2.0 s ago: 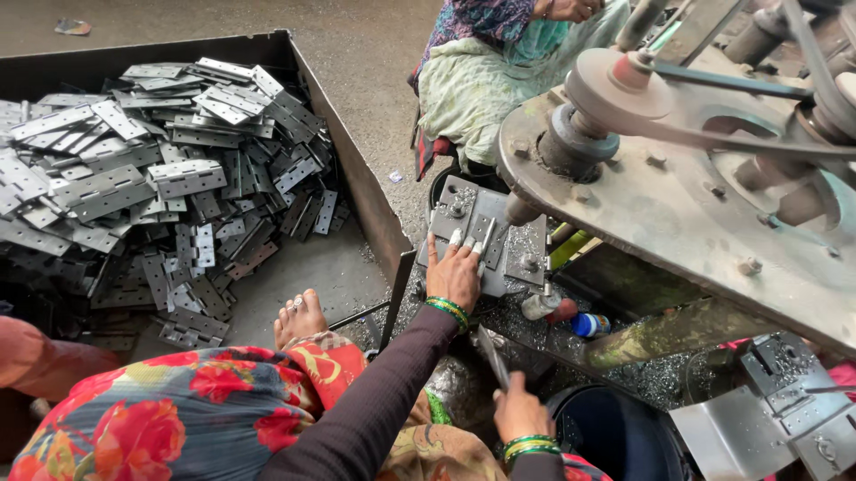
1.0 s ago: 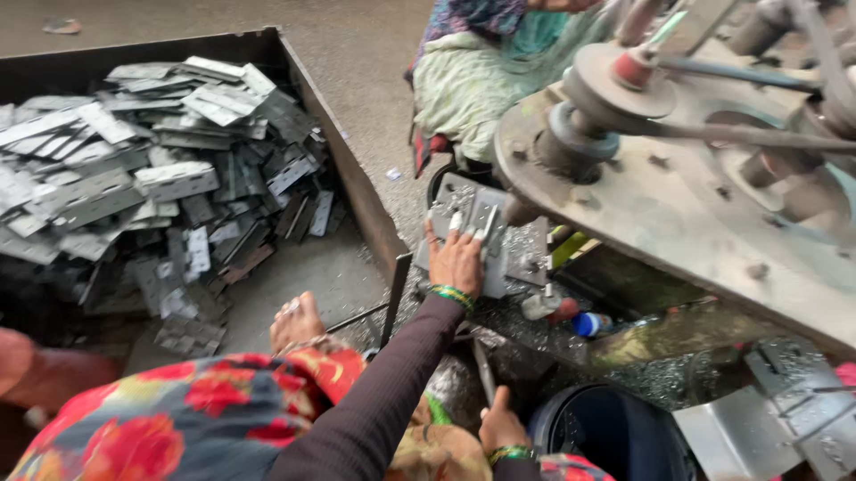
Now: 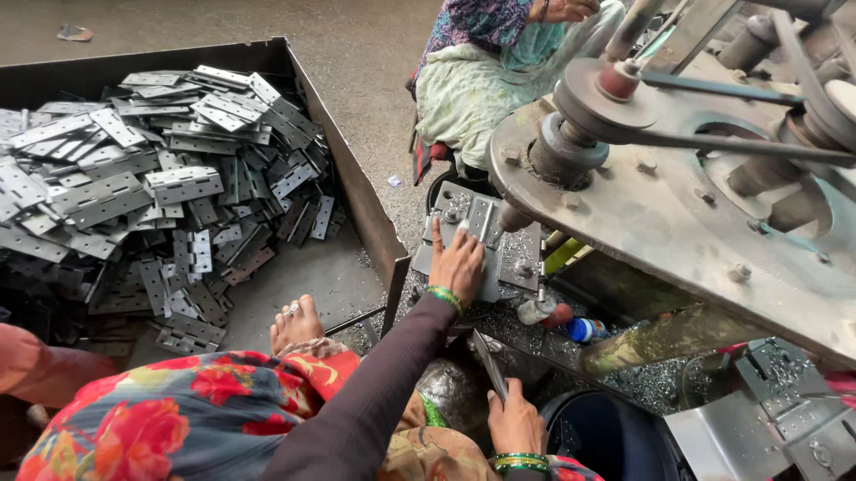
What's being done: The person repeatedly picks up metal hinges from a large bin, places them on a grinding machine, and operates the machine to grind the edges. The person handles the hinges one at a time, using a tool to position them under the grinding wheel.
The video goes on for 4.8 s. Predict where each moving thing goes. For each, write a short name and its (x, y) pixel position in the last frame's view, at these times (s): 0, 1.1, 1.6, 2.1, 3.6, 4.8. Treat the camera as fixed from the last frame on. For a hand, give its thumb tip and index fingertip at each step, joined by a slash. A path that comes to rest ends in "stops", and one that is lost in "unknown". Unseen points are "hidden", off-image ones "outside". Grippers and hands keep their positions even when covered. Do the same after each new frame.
steel hinge: hidden hidden hidden (267, 271) (476, 257) (478, 247)
left hand: (477, 257)/(478, 244) (221, 344)/(179, 324) (233, 345)/(193, 323) (271, 278)/(260, 258) (481, 280)/(474, 247) (469, 269)/(474, 243)

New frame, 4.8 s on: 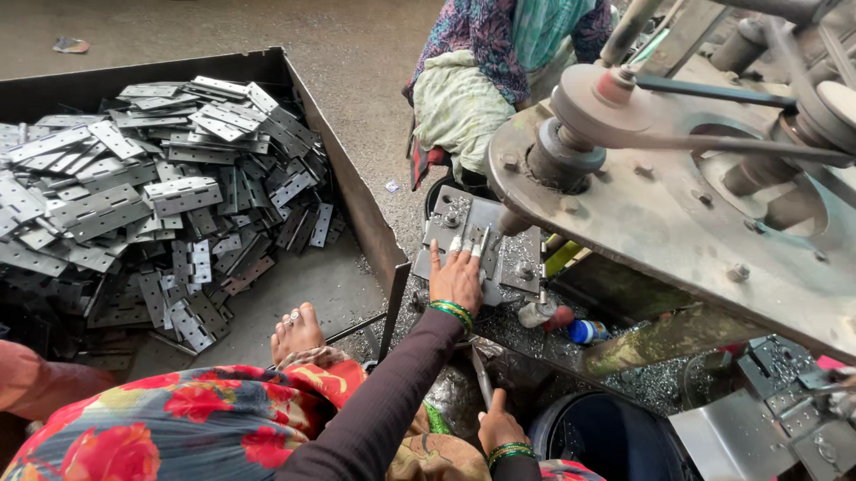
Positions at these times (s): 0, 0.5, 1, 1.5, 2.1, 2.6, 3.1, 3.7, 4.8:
steel hinge: (477, 251) (477, 249) (477, 247) (476, 243) (479, 240) (479, 235) (477, 229) (477, 281) (469, 262)
flat metal bar tool: (481, 375) (489, 362) (493, 349) (491, 353) (493, 357) (489, 366) (480, 381) (485, 356) (492, 348)
left hand: (469, 274)/(474, 247) (472, 280)/(473, 246) (472, 269)/(473, 248) (472, 265)/(475, 238) (476, 261)/(477, 243) (476, 252)/(477, 244) (472, 246)/(479, 234) (457, 296)/(470, 283) (479, 288)/(466, 260)
right hand: (485, 409)/(501, 396) (493, 397)/(509, 388) (500, 377)/(517, 374) (497, 384)/(513, 380) (501, 391)/(516, 383) (493, 401)/(511, 390) (480, 414)/(496, 397) (486, 380)/(500, 375) (496, 372)/(512, 372)

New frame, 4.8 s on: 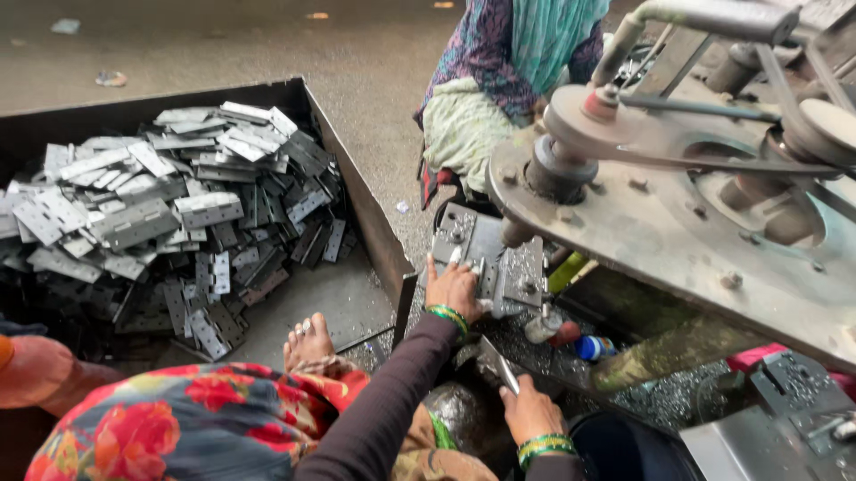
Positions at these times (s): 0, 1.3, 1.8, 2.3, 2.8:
steel hinge: (476, 279) (485, 280) (484, 271) (487, 269) (487, 259)
flat metal bar tool: (500, 366) (501, 374) (496, 389) (494, 398) (499, 386)
left hand: (487, 305)/(474, 278) (472, 306)/(478, 282) (474, 296)/(479, 281) (476, 290)/(480, 276) (477, 280)/(481, 273)
right hand: (504, 390)/(520, 391) (505, 407)/(522, 401) (497, 424)/(516, 415) (493, 431)/(512, 420) (503, 422)/(520, 414)

